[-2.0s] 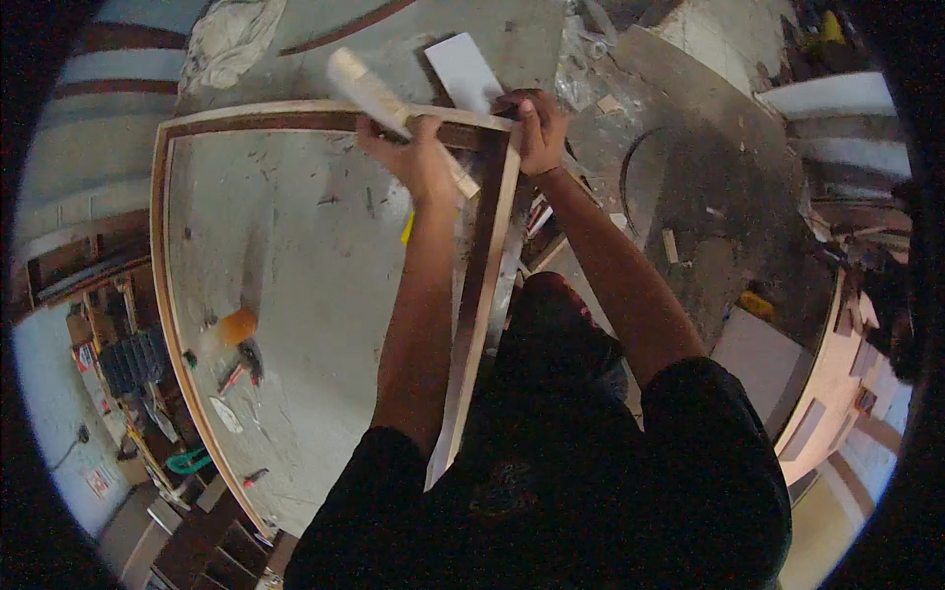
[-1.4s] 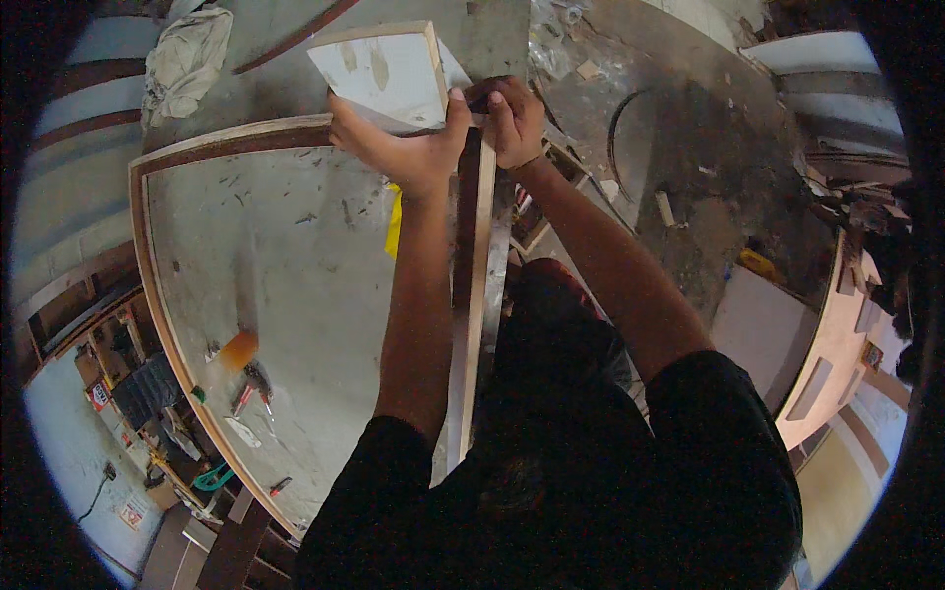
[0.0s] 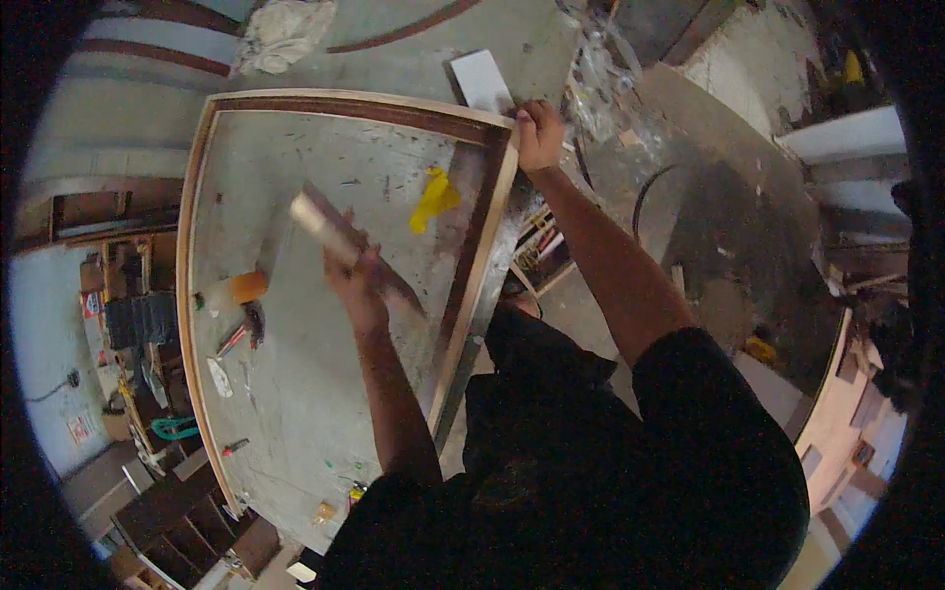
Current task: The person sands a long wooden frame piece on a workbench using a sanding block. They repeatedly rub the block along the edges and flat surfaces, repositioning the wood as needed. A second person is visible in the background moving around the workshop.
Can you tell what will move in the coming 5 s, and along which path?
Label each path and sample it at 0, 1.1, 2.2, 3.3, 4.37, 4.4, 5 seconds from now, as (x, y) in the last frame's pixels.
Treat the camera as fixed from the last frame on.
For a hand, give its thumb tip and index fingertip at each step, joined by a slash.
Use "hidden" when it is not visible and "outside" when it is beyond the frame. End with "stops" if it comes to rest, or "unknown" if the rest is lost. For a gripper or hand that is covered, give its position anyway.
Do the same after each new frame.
wooden sanding block: (351, 248) (338, 395) (342, 396) (339, 396) (523, 106) (521, 107) (516, 98)
long U-shaped wooden frame: (446, 386) (466, 369) (474, 374) (468, 370) (434, 409) (433, 409) (426, 454)
left hand: (374, 247)/(333, 216) (311, 415)/(315, 363) (316, 413)/(321, 361) (316, 414)/(320, 362) (506, 270)/(474, 239) (508, 271)/(473, 239) (483, 264)/(474, 240)
right hand: (522, 113)/(518, 111) (506, 126)/(504, 111) (508, 124)/(505, 120) (512, 154)/(504, 146) (510, 128)/(529, 97) (510, 127)/(529, 95) (508, 123)/(519, 90)

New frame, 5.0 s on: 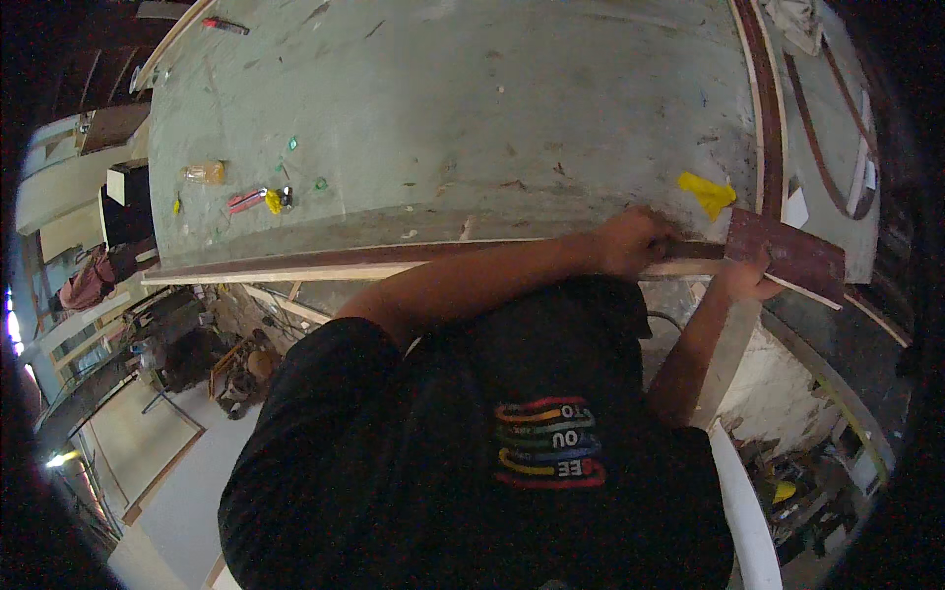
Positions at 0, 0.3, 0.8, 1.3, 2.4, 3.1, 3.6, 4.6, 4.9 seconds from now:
wooden sanding block: (786, 255) (784, 256) (784, 254) (784, 257) (531, 196) (446, 200) (378, 230) (405, 230) (406, 229)
long U-shaped wooden frame: (399, 261) (412, 262) (434, 260) (411, 260) (378, 253) (338, 256) (324, 255) (335, 256) (335, 256)
left hand: (662, 255)/(680, 240) (632, 270)/(648, 247) (636, 287)/(647, 240) (584, 265)/(593, 223) (472, 253)/(474, 224) (331, 275)/(287, 229) (316, 271)/(287, 242) (294, 246)/(291, 240) (300, 247)/(301, 242)
right hand: (769, 251)/(788, 253) (766, 247)/(789, 255) (764, 240)/(786, 252) (769, 249)/(790, 255) (581, 243)/(539, 181) (497, 237)/(445, 184) (420, 257)/(374, 214) (445, 248)/(406, 223) (445, 244)/(408, 219)

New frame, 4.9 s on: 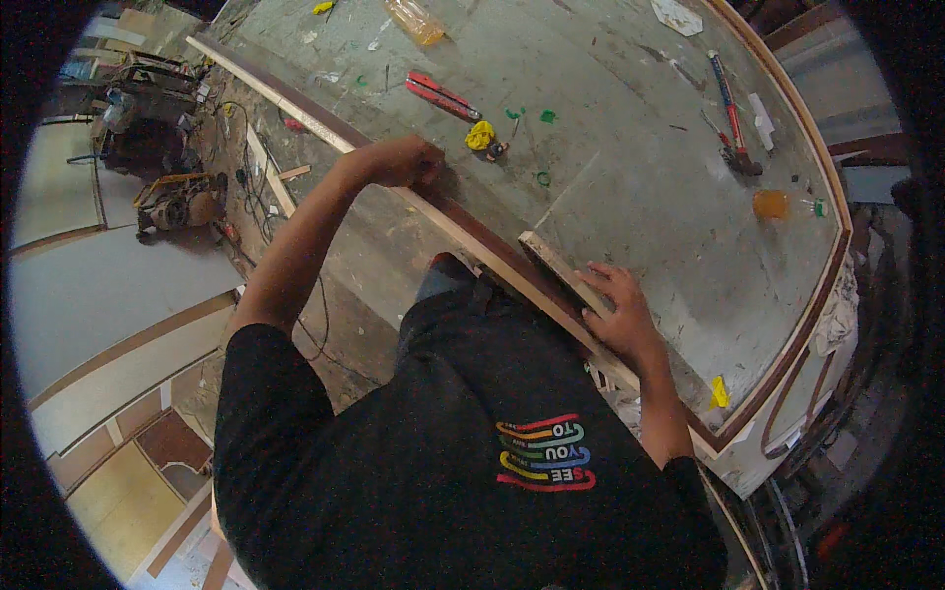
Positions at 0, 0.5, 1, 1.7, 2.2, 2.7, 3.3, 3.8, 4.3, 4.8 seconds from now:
wooden sanding block: (567, 277) (567, 271) (565, 278) (521, 260) (379, 151) (470, 213) (424, 181) (398, 165) stops
long U-shaped wooden frame: (450, 221) (444, 209) (432, 205) (380, 166) (336, 129) (370, 158) (373, 159) (361, 149) stops
left hand: (424, 182)/(427, 177) (393, 154)/(390, 146) (394, 141)/(389, 134) (347, 123)/(343, 122) (332, 117)/(338, 100) (328, 106)/(283, 117) (323, 106)/(295, 109) (323, 107)/(299, 100) (323, 107)/(294, 97) (323, 106)/(293, 95)
right hand: (588, 315)/(580, 274) (587, 311)/(583, 271) (588, 319)/(584, 275) (537, 301)/(525, 233) (382, 192)/(374, 127) (469, 252)/(469, 198) (432, 222)/(419, 169) (416, 206)/(393, 152) (408, 198)/(382, 149) (409, 205)/(392, 156)

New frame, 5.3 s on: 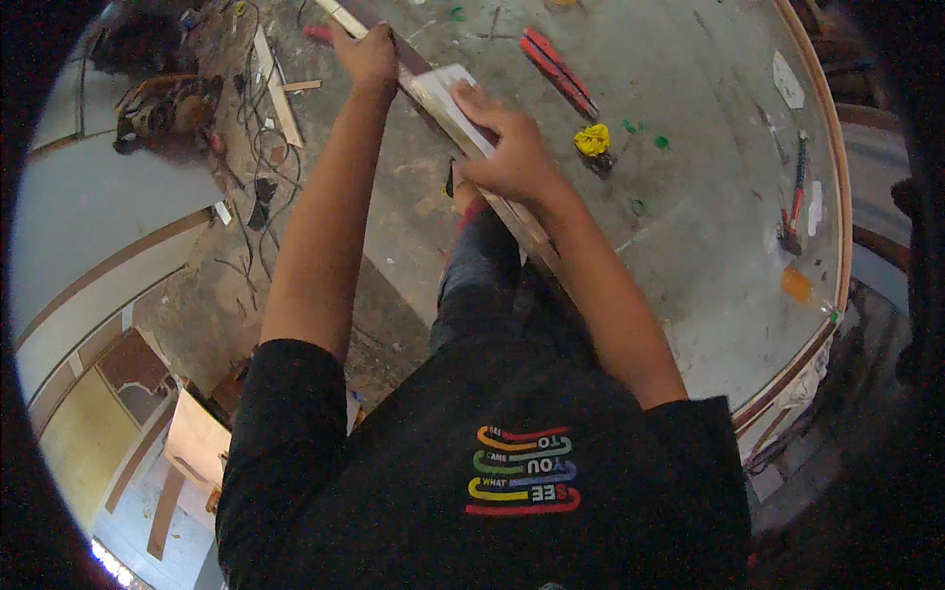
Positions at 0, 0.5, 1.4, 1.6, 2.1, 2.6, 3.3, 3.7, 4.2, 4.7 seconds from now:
wooden sanding block: (461, 118) (483, 142) (513, 198) (550, 240) (558, 242) (477, 133) (510, 165) (440, 86) (544, 201) (495, 141)
long U-shaped wooden frame: (413, 77) (428, 95) (423, 149) (428, 177) (437, 157) (404, 79) (436, 105) (430, 99) (467, 131) (442, 98)
left hand: (385, 23)/(358, 11) (386, 25)/(356, 11) (362, 28)/(356, 16) (349, 35)/(347, 22) (374, 24)/(345, 8) (381, 22)/(331, 2) (367, 15)/(339, 10) (363, 22)/(343, 13) (374, 26)/(355, 17) outside/(333, 9)
right hand: (468, 166)/(458, 93) (491, 189)/(477, 118) (538, 262)/(510, 186) (565, 299)/(540, 230) (574, 296)/(555, 227) (483, 190)/(471, 119) (518, 218)/(508, 153) (451, 128)/(442, 72) (530, 230)/(532, 169) (498, 186)/(490, 123)

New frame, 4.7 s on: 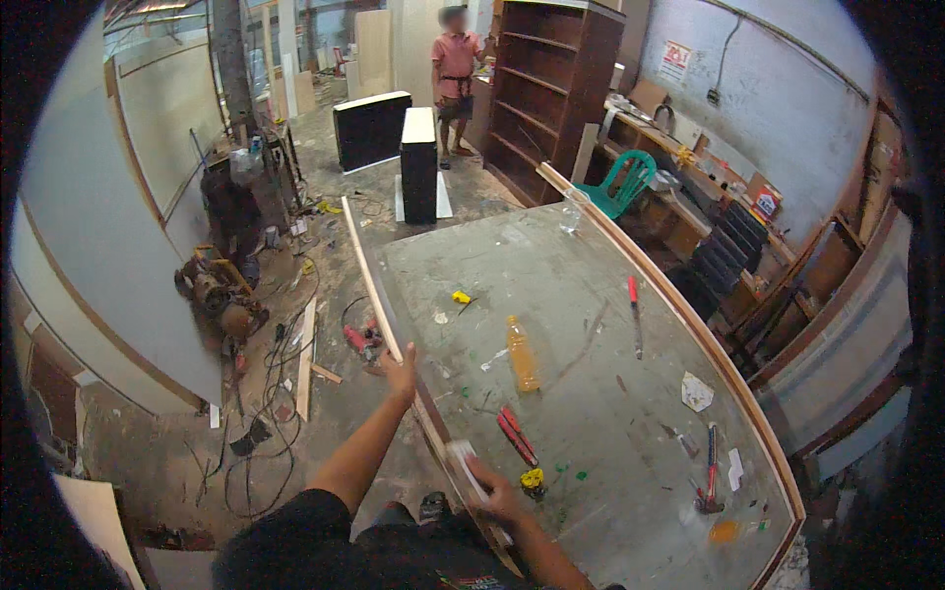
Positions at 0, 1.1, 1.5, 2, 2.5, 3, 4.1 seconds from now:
wooden sanding block: (470, 475) (467, 463) (494, 504) (441, 417) (503, 507) (480, 482) (438, 440)
long U-shaped wooden frame: (439, 440) (440, 425) (451, 449) (446, 442) (455, 450) (445, 435) (406, 403)
left hand: (408, 349)/(388, 346) (396, 344)/(385, 345) (400, 343)/(403, 361) (399, 340)/(402, 354) (405, 346)/(404, 363) stops
right hand: (466, 502)/(469, 463) (458, 480)/(461, 441) (483, 525)/(488, 485) (433, 438)/(440, 403) (496, 516)/(501, 484) (473, 513)/(480, 478) (425, 478)/(431, 434)

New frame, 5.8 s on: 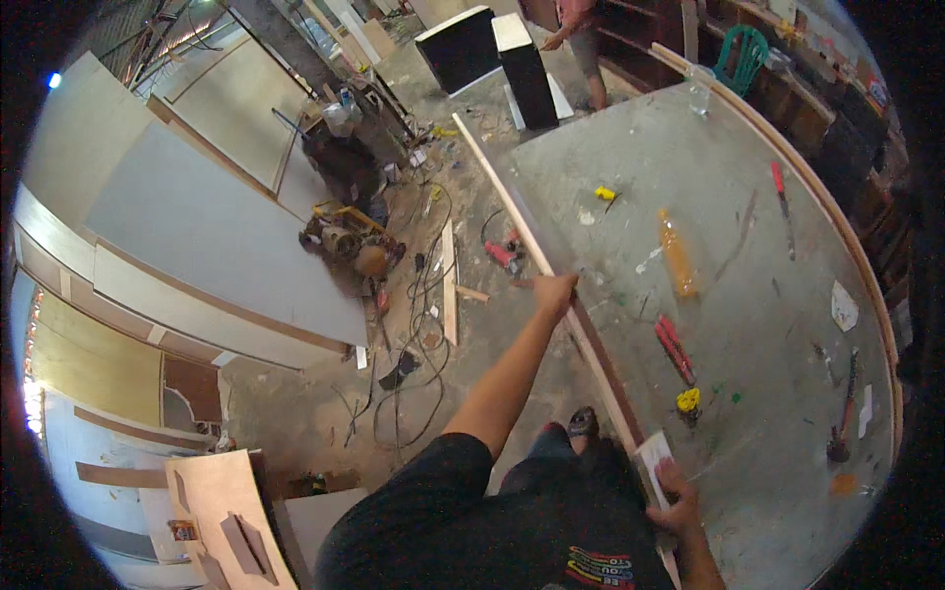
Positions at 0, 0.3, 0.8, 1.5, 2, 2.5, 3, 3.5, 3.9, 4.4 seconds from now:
wooden sanding block: (659, 472) (603, 341) (638, 426) (627, 400) (652, 445) (628, 393) (595, 329) (630, 397) (648, 435) (604, 344)
long U-shaped wooden frame: (605, 376) (620, 388) (591, 358) (583, 350) (595, 374) (587, 350) (593, 366) (590, 348) (598, 374) (596, 375)
right hand: (643, 492)/(649, 460) (600, 368)/(603, 329) (628, 457)/(635, 419) (620, 435)/(627, 392) (641, 476)/(647, 432) (622, 429)/(628, 385) (593, 362)/(597, 320) (621, 439)/(630, 397) (640, 474)/(649, 434) (602, 382)/(608, 344)

